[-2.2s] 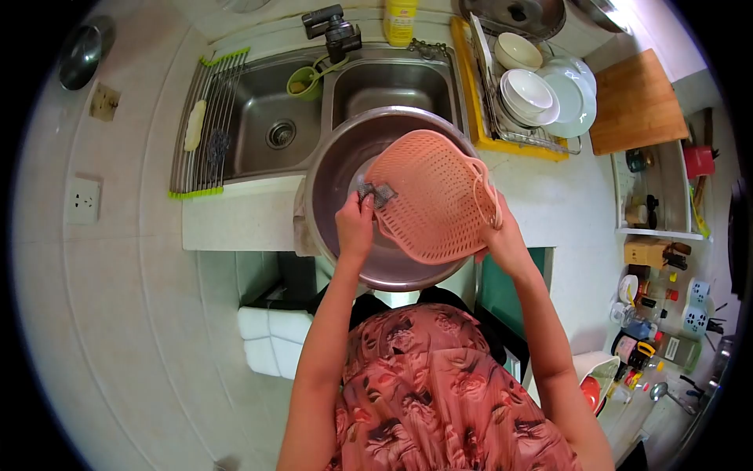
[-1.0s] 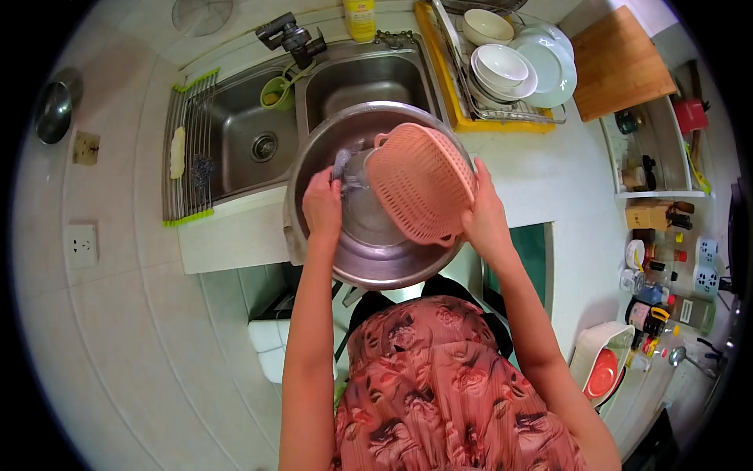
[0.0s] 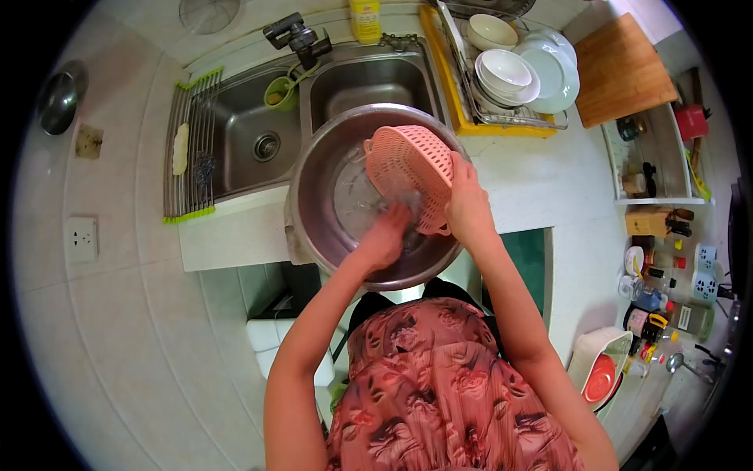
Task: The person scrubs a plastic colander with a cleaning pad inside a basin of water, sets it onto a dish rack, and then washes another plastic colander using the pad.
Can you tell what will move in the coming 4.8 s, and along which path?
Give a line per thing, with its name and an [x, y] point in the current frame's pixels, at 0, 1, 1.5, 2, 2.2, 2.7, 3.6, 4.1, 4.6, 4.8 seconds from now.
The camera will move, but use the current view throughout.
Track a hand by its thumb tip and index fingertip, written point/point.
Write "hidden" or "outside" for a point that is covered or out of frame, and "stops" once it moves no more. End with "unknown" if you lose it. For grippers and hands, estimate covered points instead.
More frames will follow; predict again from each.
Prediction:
pink plastic colander: [411, 177] [415, 184] [387, 190] [387, 195] [387, 194] [387, 193] [390, 185] [390, 193] [392, 184] [391, 185]
grey cleaning pad: [405, 208] [376, 192] [348, 208] [362, 195] [385, 178] [409, 210] [376, 185] [373, 206] [400, 224] [373, 196]
left hand: [401, 240]/[409, 214] [387, 221]/[389, 201] [335, 223]/[347, 201] [336, 203]/[348, 181] [371, 208]/[377, 180] [405, 235]/[406, 217] [389, 206]/[371, 183] [383, 227]/[369, 196] [414, 257]/[403, 217] [392, 230]/[368, 185]
right hand: [456, 194]/[455, 155] [461, 199]/[460, 169] [438, 191]/[454, 155] [443, 193]/[444, 181] [443, 194]/[445, 184] [443, 197]/[447, 187] [440, 194]/[444, 183] [439, 195]/[442, 182] [435, 187]/[438, 170] [430, 192]/[427, 167]

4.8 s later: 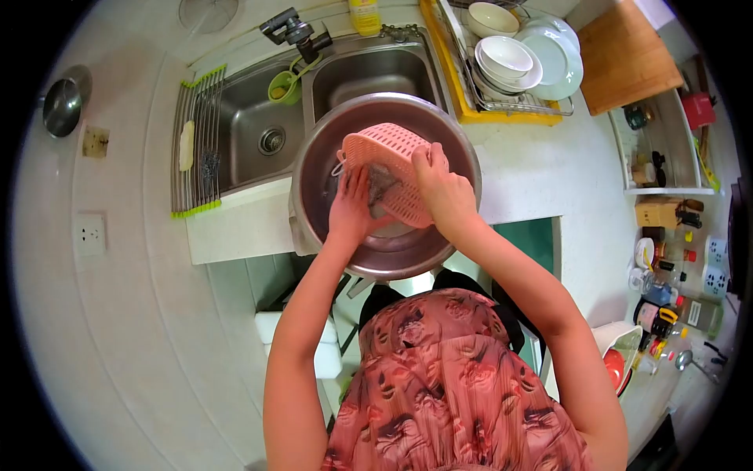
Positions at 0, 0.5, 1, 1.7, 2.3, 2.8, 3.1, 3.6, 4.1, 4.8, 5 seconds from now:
pink plastic colander: [389, 172] [386, 176] [382, 174] [371, 165] [377, 176] [378, 175] [388, 171] [378, 180] [382, 180] [370, 172] [380, 173]
grey cleaning pad: [374, 185] [395, 190] [406, 189] [409, 181] [402, 192] [369, 178] [396, 179] [378, 184] [385, 190] [414, 184] [405, 196]
left hand: [394, 218]/[369, 174] [400, 232]/[396, 189] [405, 233]/[407, 192] [417, 221]/[413, 174] [418, 237]/[412, 200] [384, 208]/[369, 181] [414, 207]/[408, 182] [396, 214]/[382, 183] [402, 227]/[387, 191] [427, 208]/[422, 182] [413, 222]/[404, 194]
right hand: [429, 178]/[425, 153] [433, 186]/[424, 159] [429, 174]/[420, 153] [420, 182]/[421, 143] [423, 159]/[417, 142] [421, 156]/[414, 126] [428, 177]/[440, 141] [432, 187]/[424, 144] [427, 173]/[418, 128] [425, 184]/[415, 136] [435, 184]/[423, 142]

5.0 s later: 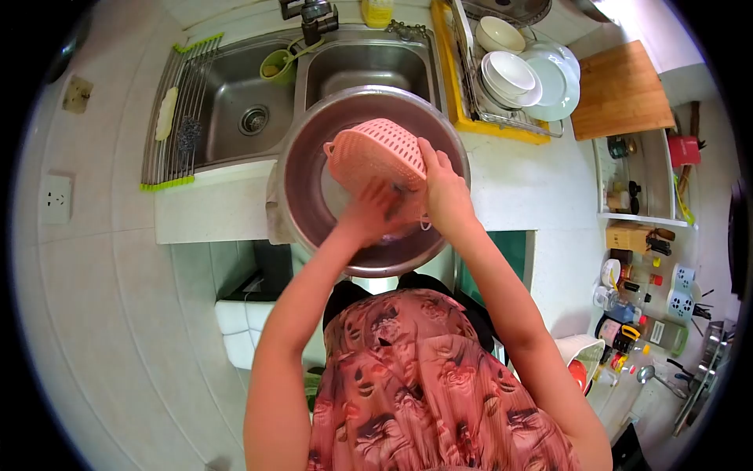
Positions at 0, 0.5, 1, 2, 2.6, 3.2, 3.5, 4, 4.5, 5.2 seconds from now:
pink plastic colander: [378, 166] [377, 163] [374, 158] [377, 160] [390, 173] [388, 180] [401, 175] [402, 177] [404, 168] [423, 151]
grey cleaning pad: [393, 193] [400, 192] [390, 187] [407, 190] [377, 175] [370, 175] [392, 207] [363, 191] [398, 184] [330, 202]
left hand: [399, 220]/[391, 192] [418, 226]/[416, 192] [404, 220]/[400, 185] [418, 217]/[419, 192] [385, 206]/[383, 178] [375, 208]/[375, 185] [395, 224]/[395, 213] [350, 213]/[344, 192] [386, 207]/[394, 186] [365, 194]/[353, 183]
right hand: [431, 184]/[426, 141] [429, 177]/[424, 137] [423, 176]/[420, 135] [424, 188]/[442, 143] [423, 167]/[422, 130] [421, 161]/[406, 125] [447, 164]/[440, 128] [450, 185]/[453, 155] [441, 178]/[450, 140] [476, 180]/[485, 158]

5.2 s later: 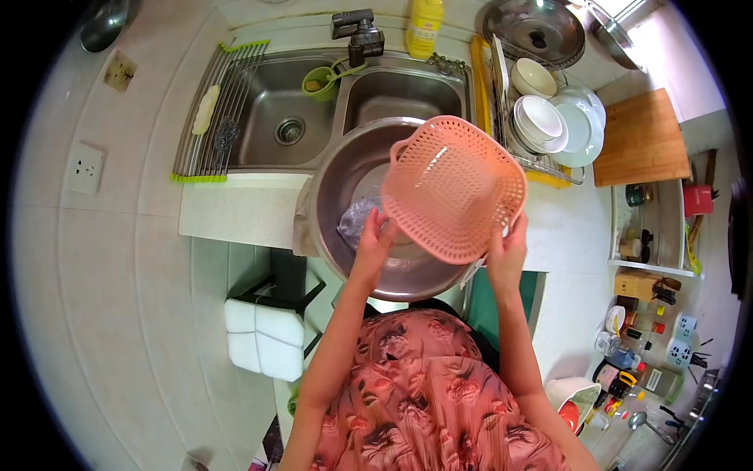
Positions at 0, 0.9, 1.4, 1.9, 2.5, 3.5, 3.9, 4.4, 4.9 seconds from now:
pink plastic colander: [453, 190] [420, 200] [363, 204] [378, 218] [382, 221] [379, 230] [367, 222] [375, 212] [372, 214]
grey cleaning pad: [358, 221] [358, 221] [410, 213] [430, 196] [435, 202] [420, 178] [419, 197] [423, 191] [427, 184]
left hand: [394, 223]/[383, 210] [447, 234]/[442, 216] [333, 223]/[328, 199] [330, 220]/[337, 204] [353, 213]/[329, 201] [352, 222]/[330, 207] [331, 220]/[313, 206] [351, 218]/[325, 196] [338, 215]/[318, 199]
right hand: [498, 222]/[508, 202] [456, 230]/[463, 205] [430, 215]/[426, 196] [443, 213]/[445, 200] [432, 213]/[439, 201] [423, 181]/[423, 180] [427, 204]/[425, 193] [414, 194]/[412, 177] [439, 193]/[436, 184]

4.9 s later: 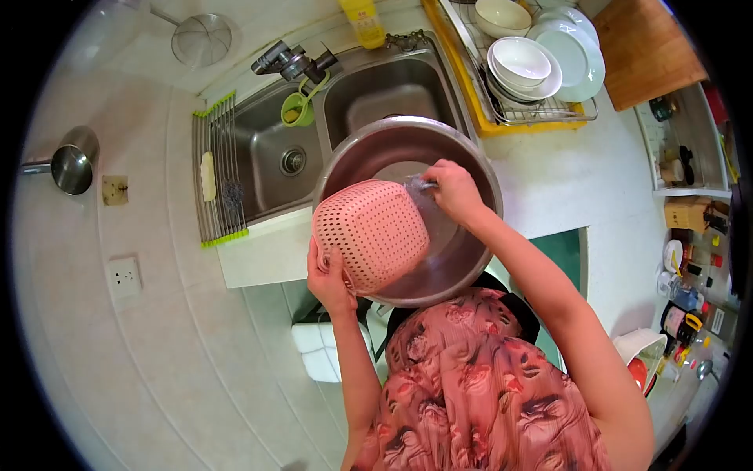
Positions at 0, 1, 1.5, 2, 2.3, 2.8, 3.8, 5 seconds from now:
grey cleaning pad: [416, 185] [360, 219] [418, 193] [423, 214] [415, 212] [418, 201] [422, 206] [420, 175]
left hand: [335, 250]/[316, 237] [338, 231]/[319, 221] [331, 243]/[321, 231] [342, 251]/[338, 237] [343, 257]/[339, 239] [338, 261]/[335, 243] [343, 267]/[334, 245] [326, 245]/[332, 235]
right hand: [432, 189]/[426, 182] [369, 225]/[360, 219] [435, 221]/[424, 210] [433, 224]/[420, 216] [427, 219]/[417, 212] [429, 208]/[421, 200] [429, 205]/[423, 191] [432, 180]/[421, 170]

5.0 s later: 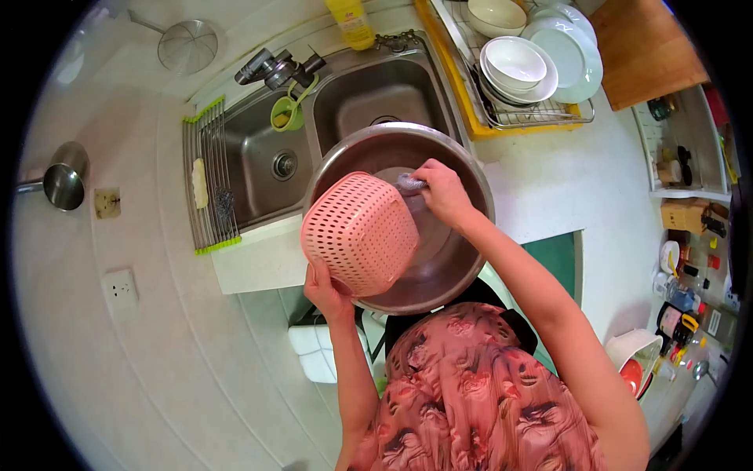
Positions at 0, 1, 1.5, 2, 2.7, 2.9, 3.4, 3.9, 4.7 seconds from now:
pink plastic colander: [360, 233] [354, 248] [362, 247] [362, 257] [336, 257] [340, 257] [338, 255] [357, 249] [363, 250]
grey cleaning pad: [411, 183] [358, 241] [386, 195] [352, 196] [408, 205] [399, 221] [395, 217] [403, 188] [366, 210]
left hand: [315, 258]/[321, 247] [329, 268]/[323, 249] [335, 272]/[330, 254] [340, 267]/[339, 249] [315, 266]/[316, 252] [322, 264]/[322, 249] [316, 265]/[315, 249] [308, 263]/[333, 254] [313, 263]/[338, 255]
right hand: [423, 188]/[411, 178] [380, 242]/[360, 231] [396, 196]/[382, 181] [352, 198]/[340, 182] [417, 213]/[422, 192] [397, 234]/[397, 216] [404, 230]/[398, 212] [406, 196]/[396, 180] [378, 214]/[355, 206]

